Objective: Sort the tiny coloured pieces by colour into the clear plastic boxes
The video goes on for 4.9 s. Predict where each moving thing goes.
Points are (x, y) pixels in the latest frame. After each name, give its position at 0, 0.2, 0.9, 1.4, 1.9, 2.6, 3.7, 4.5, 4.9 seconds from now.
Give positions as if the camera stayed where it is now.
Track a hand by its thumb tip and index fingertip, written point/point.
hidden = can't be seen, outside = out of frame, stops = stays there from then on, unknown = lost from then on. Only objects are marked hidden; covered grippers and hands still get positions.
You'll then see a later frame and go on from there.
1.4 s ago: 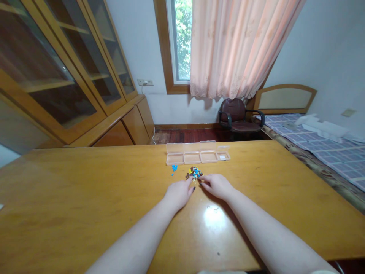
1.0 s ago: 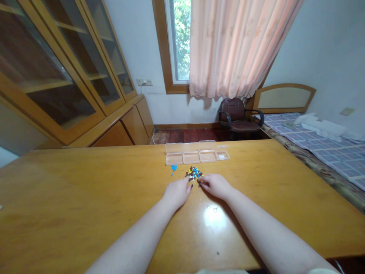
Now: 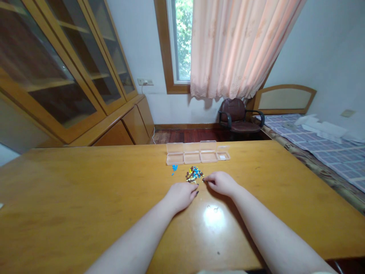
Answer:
left hand: (197, 193)/(197, 191) (197, 193)/(197, 190) (195, 200)/(196, 189) (182, 189)/(180, 179) (190, 190)/(191, 188) (185, 192)/(185, 181) (183, 187)/(179, 176) (191, 204)/(192, 189) (182, 186)/(180, 173)
right hand: (209, 182)/(203, 182) (210, 184)/(203, 183) (208, 183)/(201, 178) (205, 185)/(199, 181) (202, 187)/(195, 183) (200, 186)/(197, 182) (201, 188)/(196, 185) (202, 183)/(198, 177) (202, 183)/(198, 177)

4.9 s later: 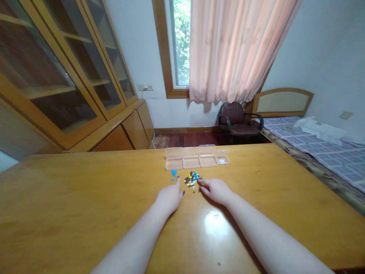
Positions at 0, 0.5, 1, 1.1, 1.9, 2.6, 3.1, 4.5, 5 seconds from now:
left hand: (182, 192)/(179, 178) (193, 200)/(195, 189) (191, 199)/(193, 186) (191, 199)/(193, 185) (194, 207)/(196, 192) (183, 195)/(178, 180) (190, 200)/(189, 184) (184, 203)/(175, 186) (194, 205)/(191, 188)

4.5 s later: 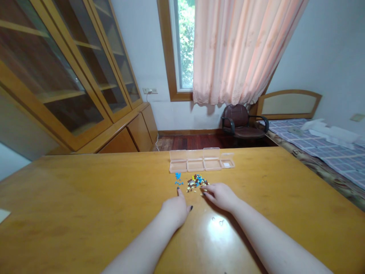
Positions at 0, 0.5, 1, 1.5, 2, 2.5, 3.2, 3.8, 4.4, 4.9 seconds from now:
left hand: (189, 207)/(179, 189) (198, 209)/(196, 192) (197, 207)/(197, 191) (192, 211)/(183, 194) (195, 202)/(188, 186) (198, 198)/(195, 183) (198, 205)/(194, 188) (199, 207)/(193, 188) (200, 207)/(193, 191) (195, 197)/(190, 182)
right hand: (205, 193)/(202, 191) (202, 197)/(200, 185) (202, 200)/(200, 196) (204, 200)/(202, 199) (207, 190)/(208, 187) (205, 191)/(203, 181) (204, 194)/(204, 191) (205, 193)/(203, 190) (201, 202)/(199, 187) (202, 201)/(201, 196)

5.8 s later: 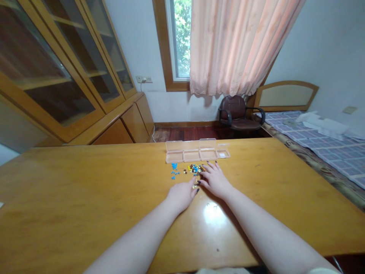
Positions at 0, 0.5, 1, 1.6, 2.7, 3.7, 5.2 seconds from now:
left hand: (196, 189)/(195, 177) (192, 189)/(186, 177) (195, 193)/(191, 178) (195, 199)/(191, 181) (197, 207)/(190, 186) (190, 191)/(182, 176) (190, 190)/(189, 176)
right hand: (200, 181)/(200, 175) (201, 178)/(202, 172) (201, 181)/(200, 171) (200, 182)/(199, 174) (197, 188)/(194, 179) (201, 180)/(201, 173) (197, 187)/(196, 170)

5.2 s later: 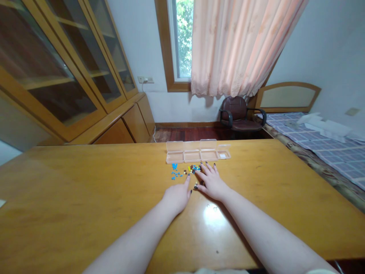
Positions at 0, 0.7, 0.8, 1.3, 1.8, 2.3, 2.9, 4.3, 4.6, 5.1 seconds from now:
left hand: (190, 191)/(189, 177) (186, 188)/(182, 176) (188, 188)/(186, 175) (184, 185)/(184, 174) (182, 184)/(179, 171) (188, 189)/(185, 176) (191, 186)/(191, 174) (187, 183)/(189, 173) (188, 185)/(191, 176) (184, 185)/(177, 175)
right hand: (196, 188)/(196, 171) (197, 186)/(196, 173) (197, 187)/(196, 172) (196, 188)/(194, 174) (194, 193)/(191, 180) (198, 184)/(197, 175) (198, 183)/(196, 172) (194, 190)/(192, 174) (198, 184)/(196, 171) (196, 189)/(193, 181)

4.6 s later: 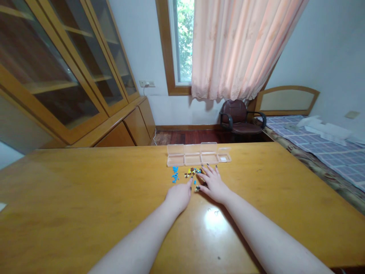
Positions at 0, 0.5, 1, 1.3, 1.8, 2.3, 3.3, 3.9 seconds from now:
left hand: (189, 188)/(192, 180) (185, 188)/(178, 178) (190, 194)/(188, 182) (185, 189)/(180, 179) (189, 183)/(184, 173) (193, 189)/(193, 180) (195, 187)/(195, 179) (191, 193)/(183, 180)
right hand: (199, 188)/(197, 174) (197, 192)/(194, 184) (200, 187)/(199, 173) (200, 184)/(199, 174) (198, 187)/(197, 175) (200, 185)/(199, 173) stops

